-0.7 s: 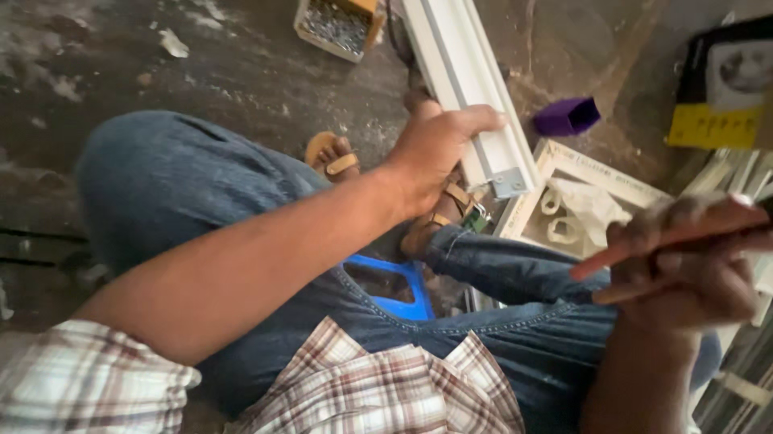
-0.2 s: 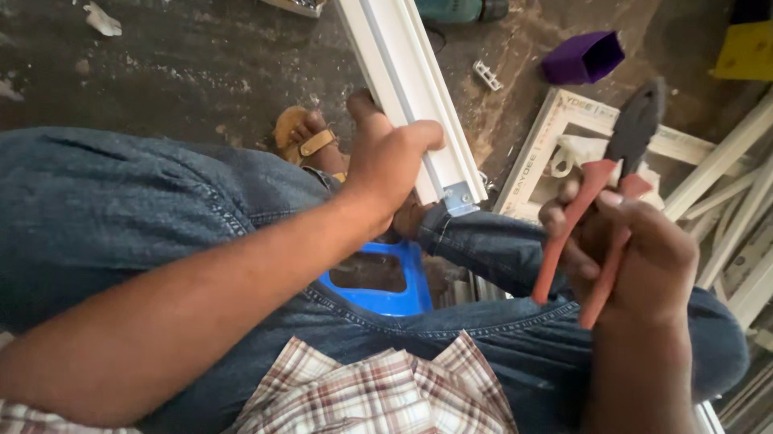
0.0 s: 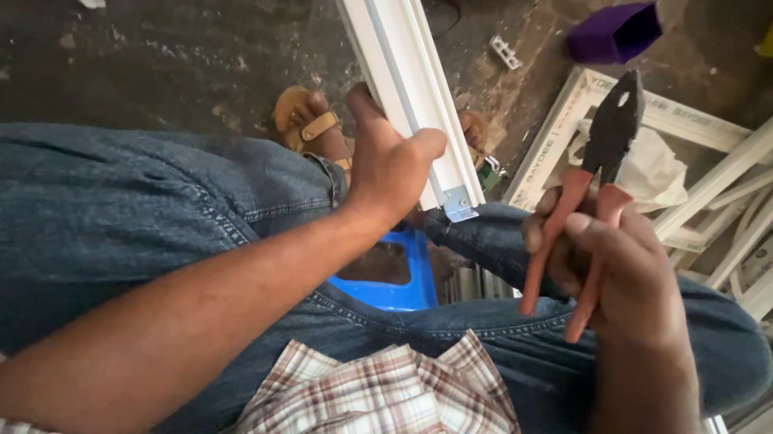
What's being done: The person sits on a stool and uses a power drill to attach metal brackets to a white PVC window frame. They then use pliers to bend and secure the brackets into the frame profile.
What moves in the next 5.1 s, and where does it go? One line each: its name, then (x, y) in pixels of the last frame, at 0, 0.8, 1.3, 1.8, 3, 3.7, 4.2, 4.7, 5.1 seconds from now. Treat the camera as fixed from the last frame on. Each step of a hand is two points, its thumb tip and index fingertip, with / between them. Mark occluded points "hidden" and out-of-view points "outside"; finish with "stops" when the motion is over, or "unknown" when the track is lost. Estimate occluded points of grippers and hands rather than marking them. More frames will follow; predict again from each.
white PVC profile with metal brackets: (402, 87) (391, 53) (451, 0) outside (402, 93) outside outside outside (411, 28)
red-handled pliers: (595, 187) (574, 125) (525, 129) (520, 172) (512, 186) (398, 195) (399, 211) (400, 198) (397, 207)
left hand: (430, 133)/(387, 86) (460, 63)/(373, 59) outside outside (304, 13)/outside unknown
right hand: (583, 226)/(547, 203) (553, 166)/(553, 135) (509, 186)/(494, 135) (501, 203)/(491, 161) (482, 176)/(459, 171) (411, 217)/(399, 211) (394, 258)/(400, 275) (403, 221)/(409, 239) (410, 221)/(415, 231)

